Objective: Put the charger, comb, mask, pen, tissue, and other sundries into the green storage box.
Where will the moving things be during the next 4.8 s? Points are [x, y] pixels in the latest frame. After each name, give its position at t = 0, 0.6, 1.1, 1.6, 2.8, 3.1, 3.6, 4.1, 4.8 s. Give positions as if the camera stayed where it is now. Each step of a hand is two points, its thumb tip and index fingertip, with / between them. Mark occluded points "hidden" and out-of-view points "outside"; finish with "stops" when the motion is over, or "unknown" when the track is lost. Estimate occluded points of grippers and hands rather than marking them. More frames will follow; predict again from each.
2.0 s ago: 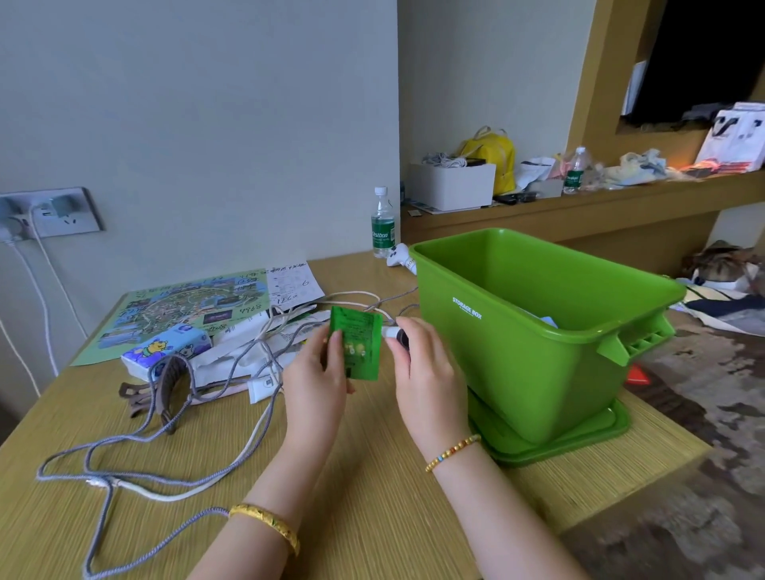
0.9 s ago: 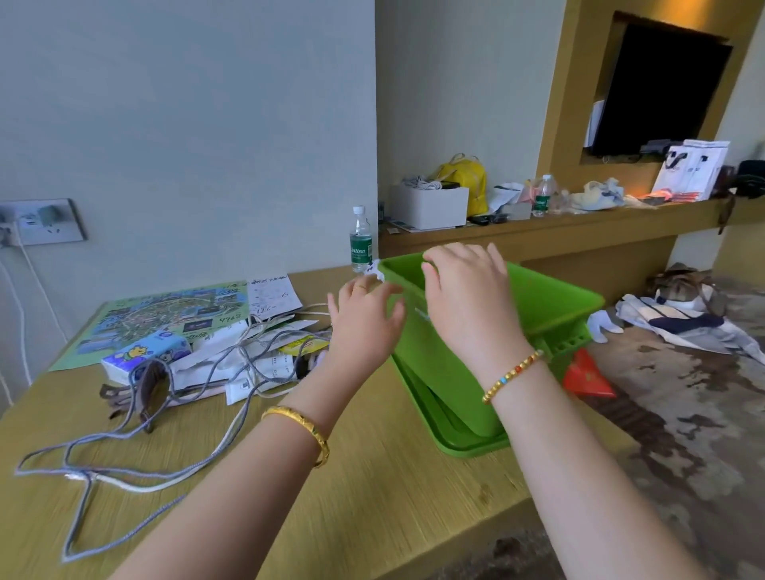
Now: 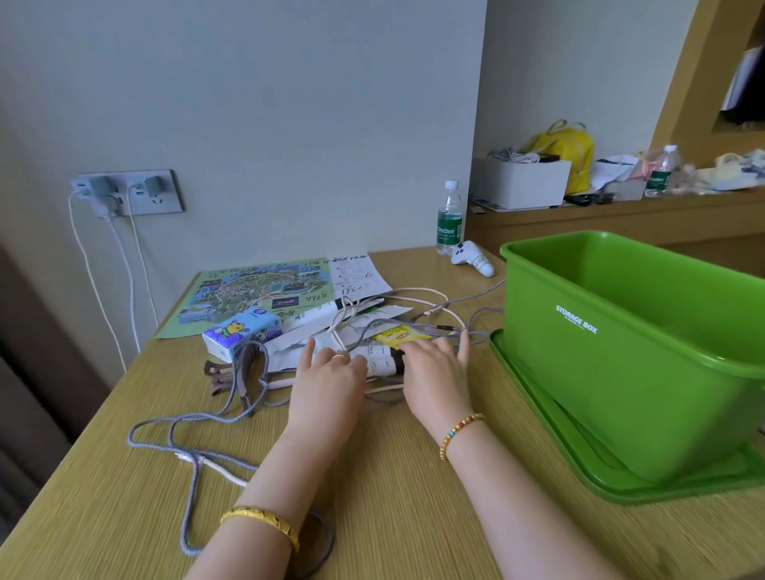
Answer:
white tube with black cap: [380, 367] [376, 372] [375, 382] [372, 376] [483, 238] [605, 257] hidden hidden hidden
white tube with black cap: [374, 353] [374, 353] [374, 353] [374, 357] [575, 226] [727, 300] hidden hidden hidden
left hand: [350, 380]/[350, 384] [363, 375]/[352, 360] [362, 389]/[361, 364] [362, 382]/[358, 359] [506, 248]/[504, 216] [625, 268]/[618, 256] [644, 268]/[605, 272] [299, 357]/[303, 334] [264, 374]/[240, 352]
right hand: [412, 357]/[399, 350] [405, 358]/[391, 345] [399, 348]/[389, 340] [397, 358]/[389, 342] [588, 240]/[595, 211] outside/[763, 252] [762, 275]/[699, 259] [377, 368]/[350, 350] [347, 349]/[358, 390]

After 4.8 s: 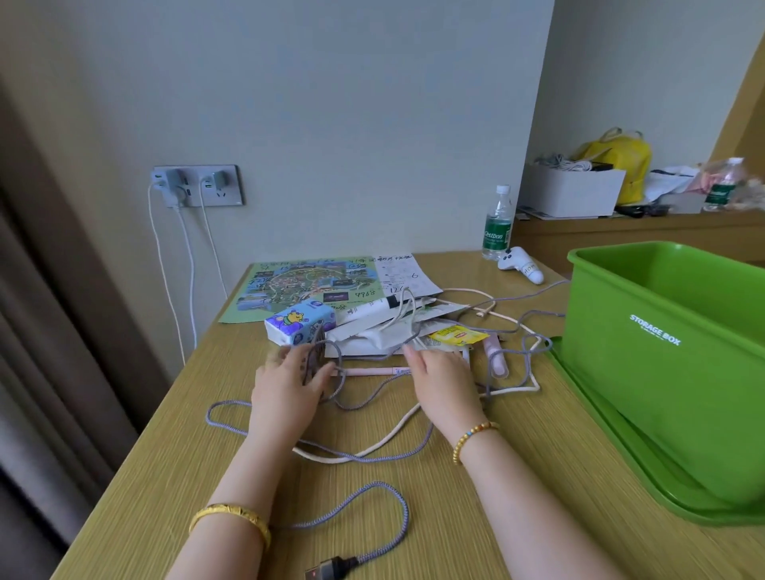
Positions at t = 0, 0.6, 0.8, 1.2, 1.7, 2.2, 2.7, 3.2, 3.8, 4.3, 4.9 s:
brown hair claw clip: [311, 358] [301, 367] [301, 367] [288, 352] [304, 315] [448, 244] [736, 227] outside hidden hidden hidden
slim pink pen: [373, 372] [374, 371] [374, 372] [374, 368] [382, 345] [541, 239] outside outside hidden hidden hidden
left hand: [328, 362]/[304, 340] [296, 348]/[278, 348] [297, 348]/[281, 363] [261, 337]/[260, 340] [286, 325]/[267, 303] [445, 245]/[433, 237] [740, 239]/[676, 226] [738, 336]/[716, 289] [579, 259]/[584, 257] [450, 347]/[451, 343] [449, 362]/[448, 355]
right hand: [409, 343]/[418, 384] [417, 370]/[409, 356] [410, 372]/[406, 370] [409, 365]/[408, 367] [408, 341]/[409, 342] [602, 250]/[595, 246] outside outside [713, 231]/[673, 254] [508, 358]/[502, 337] [507, 357]/[506, 363]

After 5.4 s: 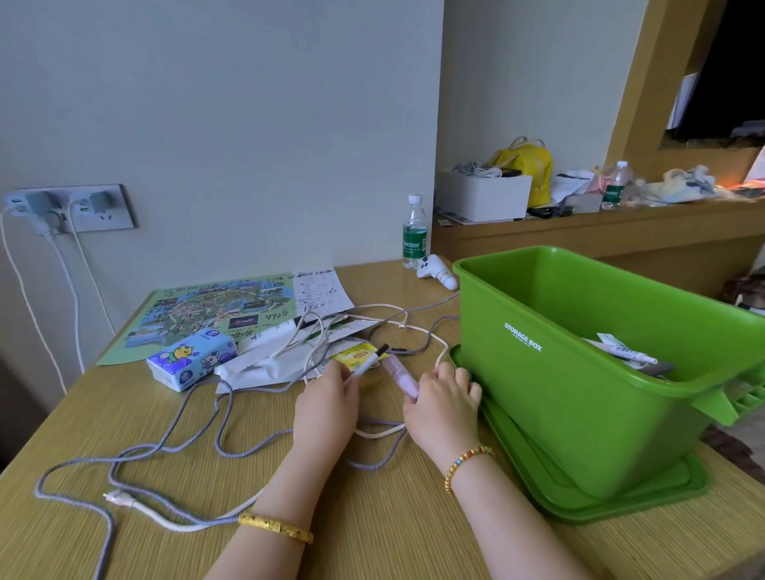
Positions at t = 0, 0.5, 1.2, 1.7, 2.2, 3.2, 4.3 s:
short white pen with black cap: [366, 365] [369, 336] [593, 298] hidden hidden hidden hidden
pale pink cosmetic tube: [400, 375] [410, 340] [644, 300] hidden hidden hidden hidden
yellow sachet: [355, 355] [355, 355] [355, 355] [355, 355] [355, 355] [355, 355] [390, 334]
long white packet: [275, 375] [275, 375] [275, 375] [275, 375] [275, 375] [275, 375] [304, 370]
left hand: [354, 371]/[346, 377] [346, 347]/[358, 341] [561, 259]/[566, 261] [575, 296]/[507, 267] [525, 290]/[491, 274] [291, 380]/[288, 356] [349, 373]/[353, 365]
right hand: [408, 387]/[418, 382] [416, 350]/[421, 331] [684, 285]/[677, 312] [658, 282]/[690, 346] [643, 270]/[639, 333] [363, 372]/[356, 337] [405, 329]/[400, 343]

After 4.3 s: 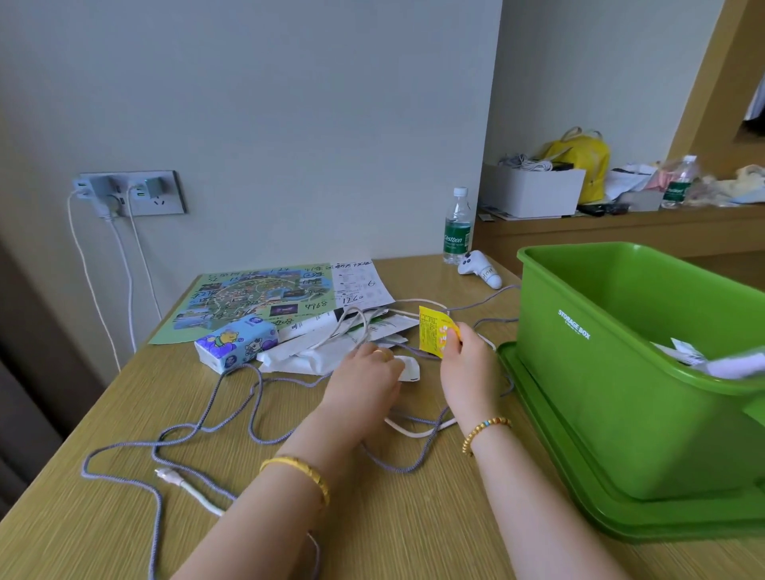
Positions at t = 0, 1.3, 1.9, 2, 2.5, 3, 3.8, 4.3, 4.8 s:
yellow sachet: [438, 332] [496, 245] hidden hidden hidden hidden [664, 335] stops
long white packet: [347, 364] [430, 183] [699, 233] [688, 265] [675, 302] [639, 295] hidden hidden hidden
left hand: [392, 370]/[395, 362] [420, 167]/[438, 182] [694, 265]/[716, 243] [679, 279]/[693, 265] [639, 307]/[661, 311] [608, 308]/[628, 309] [560, 296]/[567, 273] [344, 361]/[353, 340] [298, 367]/[311, 364]
right hand: [453, 328]/[447, 343] [536, 246]/[507, 227] outside/[737, 247] outside/[754, 257] [751, 296]/[688, 273] [634, 312]/[672, 323] [703, 274]/[632, 274] [412, 357]/[383, 342] [330, 365]/[305, 359]

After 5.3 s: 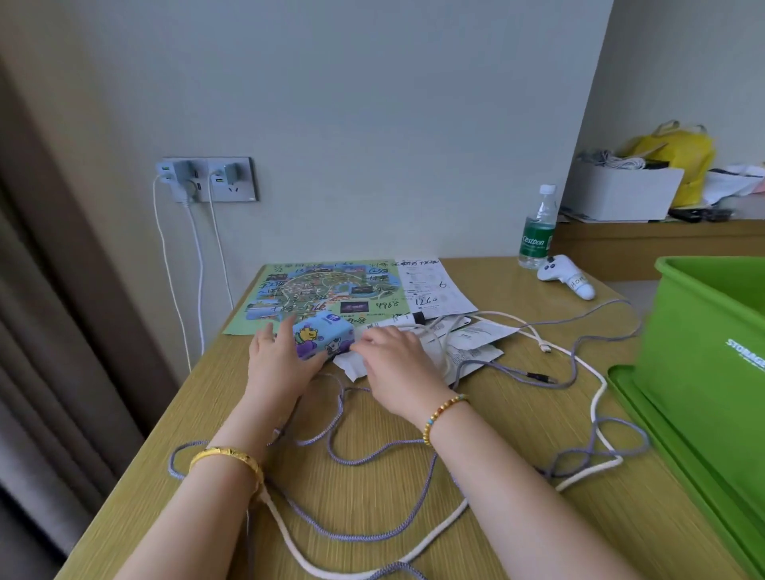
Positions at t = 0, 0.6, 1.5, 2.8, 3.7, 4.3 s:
blue cartoon tissue pack: [320, 335] [317, 338] [318, 324] outside outside outside
long white packet: [400, 341] [397, 352] [383, 336] outside outside hidden
left hand: [324, 348]/[289, 312] [324, 354]/[283, 334] [315, 322]/[284, 320] outside/[710, 186] outside outside
right hand: [371, 360]/[352, 345] [374, 395]/[355, 365] [369, 342]/[340, 313] outside outside outside

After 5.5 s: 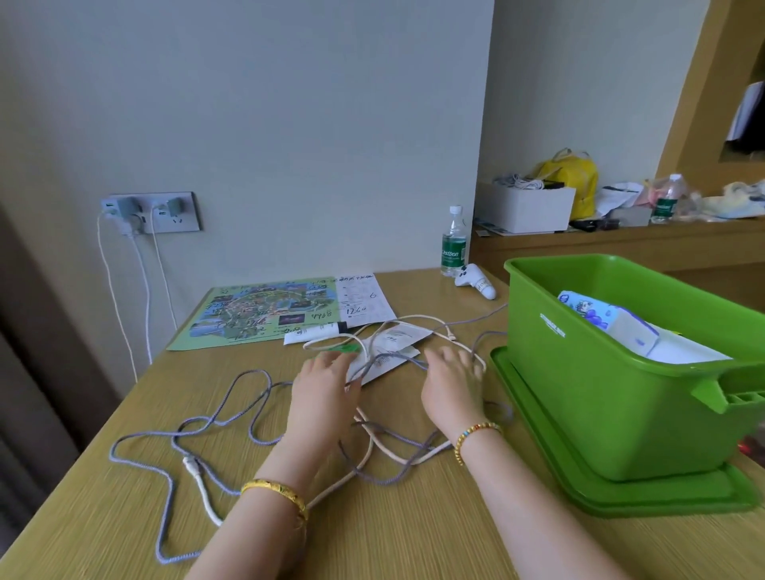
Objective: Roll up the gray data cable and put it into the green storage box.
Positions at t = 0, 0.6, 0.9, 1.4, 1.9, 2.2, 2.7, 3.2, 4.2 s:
gray braided data cable: [377, 478] [363, 474] [356, 475] [354, 476] [349, 468] [344, 466] [339, 467] [354, 488] [368, 487]
left hand: [358, 371]/[354, 347] [306, 349]/[331, 354] [311, 365]/[328, 363] [357, 397]/[348, 373] [364, 400]/[371, 377] [306, 352]/[339, 360] [308, 335]/[318, 351] [266, 314]/[305, 329] [335, 352]/[352, 352]
right hand: [438, 372]/[426, 351] [432, 356]/[425, 355] [419, 379]/[422, 368] [406, 354]/[403, 358] [412, 321]/[412, 327] [386, 351]/[375, 354] [390, 341]/[379, 339] [357, 379]/[352, 382] [420, 337]/[402, 331]

